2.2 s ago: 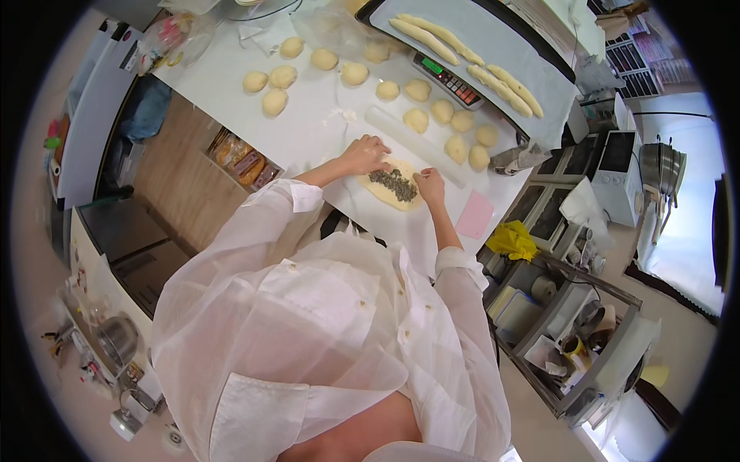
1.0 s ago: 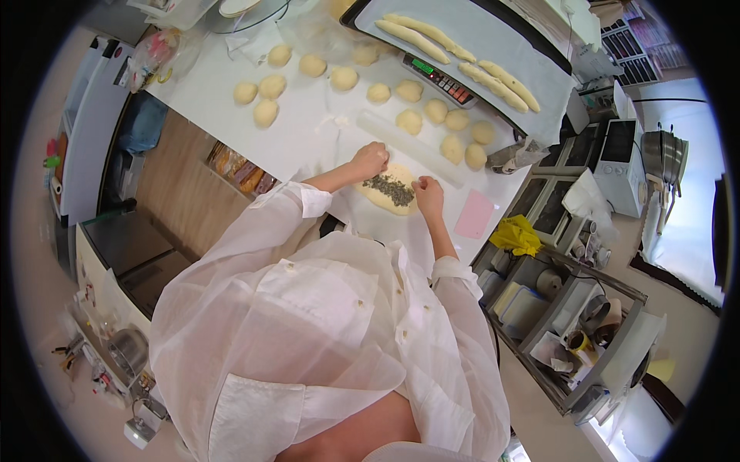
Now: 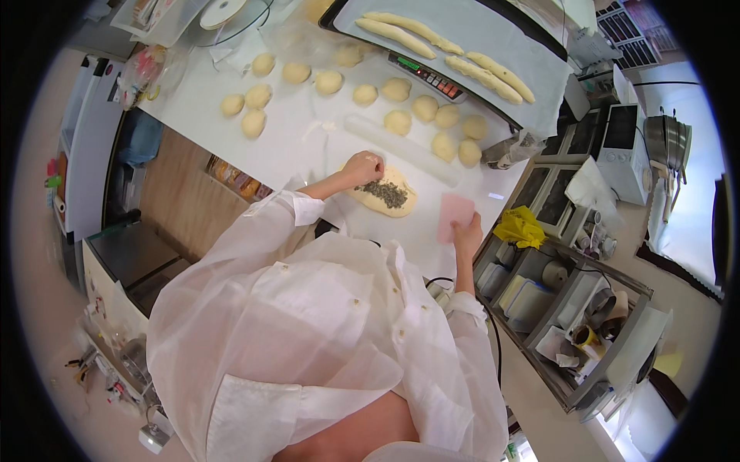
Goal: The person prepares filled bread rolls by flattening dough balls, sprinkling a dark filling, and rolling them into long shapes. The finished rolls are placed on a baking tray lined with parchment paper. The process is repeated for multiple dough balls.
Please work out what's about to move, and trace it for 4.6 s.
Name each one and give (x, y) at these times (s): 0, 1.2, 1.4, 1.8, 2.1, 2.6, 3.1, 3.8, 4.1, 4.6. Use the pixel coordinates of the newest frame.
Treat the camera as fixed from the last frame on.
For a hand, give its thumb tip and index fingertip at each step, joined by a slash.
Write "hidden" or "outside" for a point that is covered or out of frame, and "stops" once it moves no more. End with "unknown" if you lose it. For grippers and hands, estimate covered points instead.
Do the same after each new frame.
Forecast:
pink dough scraper: (456, 217) (392, 173) (415, 178) (462, 209) (454, 211) (454, 211) (454, 211) (452, 205) (451, 217) (415, 176)
left hand: (380, 175)/(379, 170) (374, 181)/(376, 177) (372, 182)/(376, 173) (382, 183)/(383, 173) (380, 179)/(382, 175) (376, 195)/(378, 189) (363, 204)/(371, 193) (398, 200)/(404, 184) (399, 206)/(407, 194) (396, 216)/(406, 203)
right hand: (454, 221)/(472, 210) (398, 177)/(394, 162) (420, 189)/(422, 172) (436, 202)/(438, 183) (404, 185)/(401, 179) (398, 192)/(401, 183) (387, 216)/(396, 192) (439, 202)/(468, 188) (440, 214)/(467, 198) (412, 176)/(422, 157)

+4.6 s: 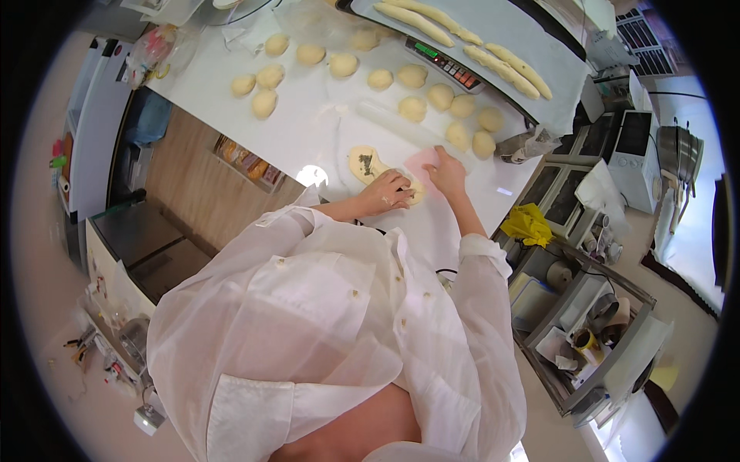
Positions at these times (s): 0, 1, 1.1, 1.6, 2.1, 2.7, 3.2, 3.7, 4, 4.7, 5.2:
pink dough scraper: (425, 167) (416, 173) (447, 187) (458, 204) stops
left hand: (404, 208)/(415, 194) (395, 195)/(401, 197) (397, 194)/(403, 196) (404, 195)/(404, 188) (398, 190)/(401, 184) (401, 195)/(401, 188) (402, 193)/(402, 185) (388, 201)/(396, 181) (384, 190)/(389, 179) (387, 189)/(391, 182) (395, 195)/(400, 180)
right hand: (422, 168)/(434, 149) (420, 172)/(424, 149) (446, 186)/(453, 166) (403, 199)/(408, 188) (408, 196)/(413, 190) (417, 200)/(418, 196) (417, 202)/(419, 192) (405, 198)/(416, 180) (399, 193)/(402, 183) (398, 192)/(401, 185) (409, 199)/(413, 194)

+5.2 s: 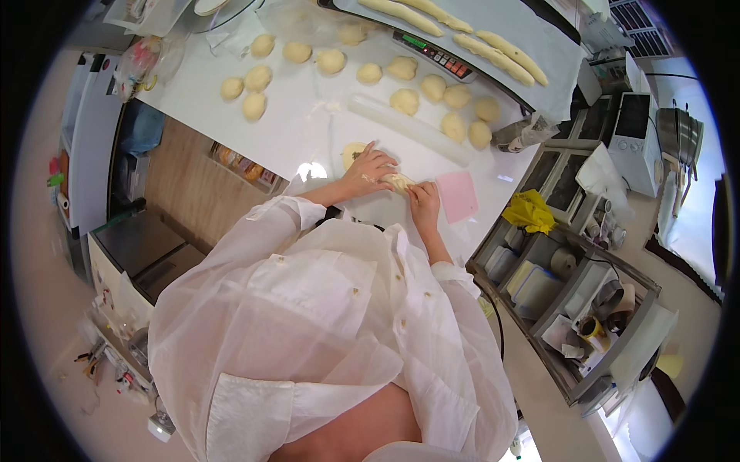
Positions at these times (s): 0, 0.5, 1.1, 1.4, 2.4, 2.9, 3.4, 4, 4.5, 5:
pink dough scraper: (457, 196) (457, 196) (457, 196) (457, 196) (457, 196) (450, 192) (419, 161) (361, 144) (354, 128) (457, 194)
left hand: (392, 190)/(396, 174) (407, 189)/(407, 182) (372, 187)/(383, 159) (367, 180)/(379, 160) (362, 177)/(374, 154) (363, 171)/(369, 156) (367, 167)/(364, 162) (361, 175)/(362, 169) (352, 174)/(362, 167) (354, 173)/(359, 163)
right hand: (406, 193)/(410, 187) (414, 196)/(418, 186) (413, 196)/(415, 187) (411, 195)/(414, 188) (394, 178)/(403, 163) (446, 198)/(472, 187) (428, 166)/(435, 157) (372, 142)/(370, 126) (368, 135)/(362, 118) (462, 190)/(473, 173)

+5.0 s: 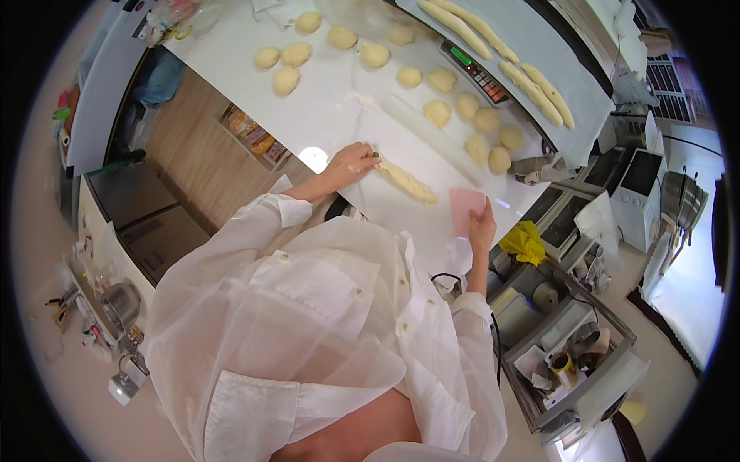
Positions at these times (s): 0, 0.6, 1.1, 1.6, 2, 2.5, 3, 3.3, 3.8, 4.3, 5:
left hand: (371, 169)/(378, 161) (370, 168)/(375, 163) (377, 163)/(380, 150) (374, 163)/(374, 159) (368, 165)/(375, 153) (364, 159)/(372, 149) (364, 161)/(369, 152) (366, 154)/(366, 143) (366, 158)/(367, 154) (361, 154)/(365, 148) (378, 163)/(382, 157)
right hand: (471, 209)/(484, 194) (376, 173)/(380, 167) (387, 159)/(388, 154) (383, 165)/(384, 162) (382, 168)/(384, 165) (368, 166)/(376, 152) (370, 162)/(377, 150) (374, 159)/(375, 155) (372, 157)/(376, 152) (369, 159)/(373, 151) (387, 180)/(393, 169)

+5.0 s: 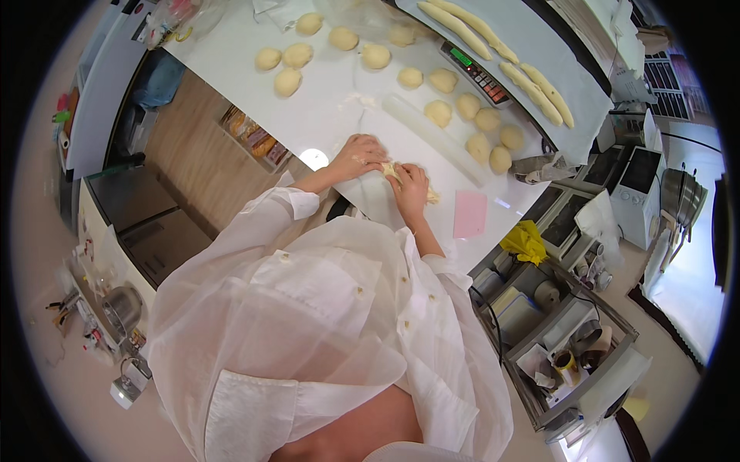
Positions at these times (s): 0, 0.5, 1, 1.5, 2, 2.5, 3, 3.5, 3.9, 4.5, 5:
dough piece with dark filling: (393, 172) (396, 176) (402, 179) (401, 177) (402, 178) (401, 176) (399, 175) (399, 176) (400, 177) (431, 208) (436, 198)
left hand: (381, 164)/(384, 159) (388, 174)/(390, 169) (399, 176)/(400, 171) (414, 184)/(412, 179) (407, 182)/(407, 177) (388, 167)/(390, 160) (366, 158)/(369, 149) (371, 170)/(382, 149) (386, 176)/(392, 167) (428, 214)/(431, 209) (429, 196)/(430, 187)
right hand: (389, 181)/(395, 171) (404, 181)/(408, 177) (420, 187)/(424, 184) (424, 193)/(427, 190) (427, 199)/(431, 193) (433, 204)/(436, 197) (433, 208)/(438, 201) (420, 205)/(435, 190) (409, 196)/(417, 177) (415, 197)/(420, 187) (432, 212)/(437, 205)

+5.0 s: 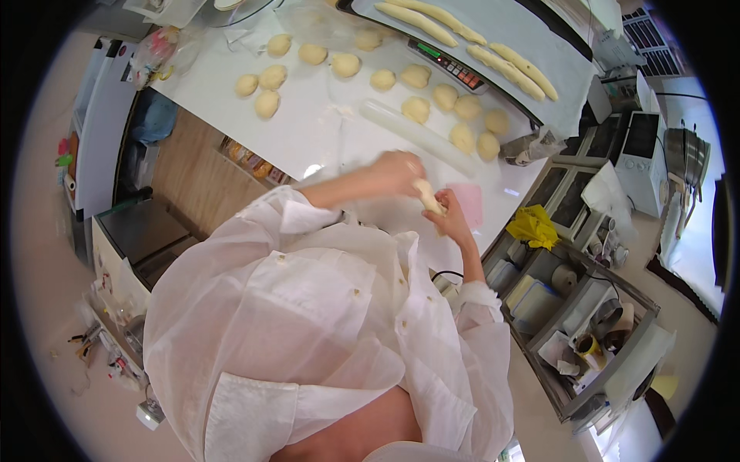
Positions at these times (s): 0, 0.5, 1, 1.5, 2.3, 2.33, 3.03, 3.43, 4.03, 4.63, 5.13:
dough piece with dark filling: (425, 194) (385, 179) (393, 157) (394, 157) (377, 179) (377, 178) (450, 11) (438, 4) (433, 0) stops
translucent white rolling pin: (417, 137) (417, 137) (417, 137) (417, 137) (417, 137) (417, 137) (417, 137) (417, 137) (419, 142) (387, 163) (376, 176)
pale dough ball: (415, 110) (415, 110) (415, 110) (415, 110) (415, 110) (415, 110) (415, 110) (415, 110) (421, 115) (420, 101) (433, 143)
left hand: (416, 194)/(417, 184) (369, 169)/(373, 152) (385, 163)/(400, 143) (386, 164)/(398, 142) (358, 179)/(368, 160) (359, 179)/(367, 161) outside outside (424, 124)/(433, 107) (427, 109)/(425, 93) (386, 92)/(388, 73)
right hand: (425, 210)/(429, 201) (406, 194)/(415, 177) (399, 169)/(406, 149) (394, 172)/(403, 148) (397, 202)/(398, 182) (396, 202)/(398, 182) (464, 23)/(471, 22) (467, 12)/(476, 6) (428, 159)/(438, 139) (407, 179)/(410, 161) (395, 191)/(397, 172)

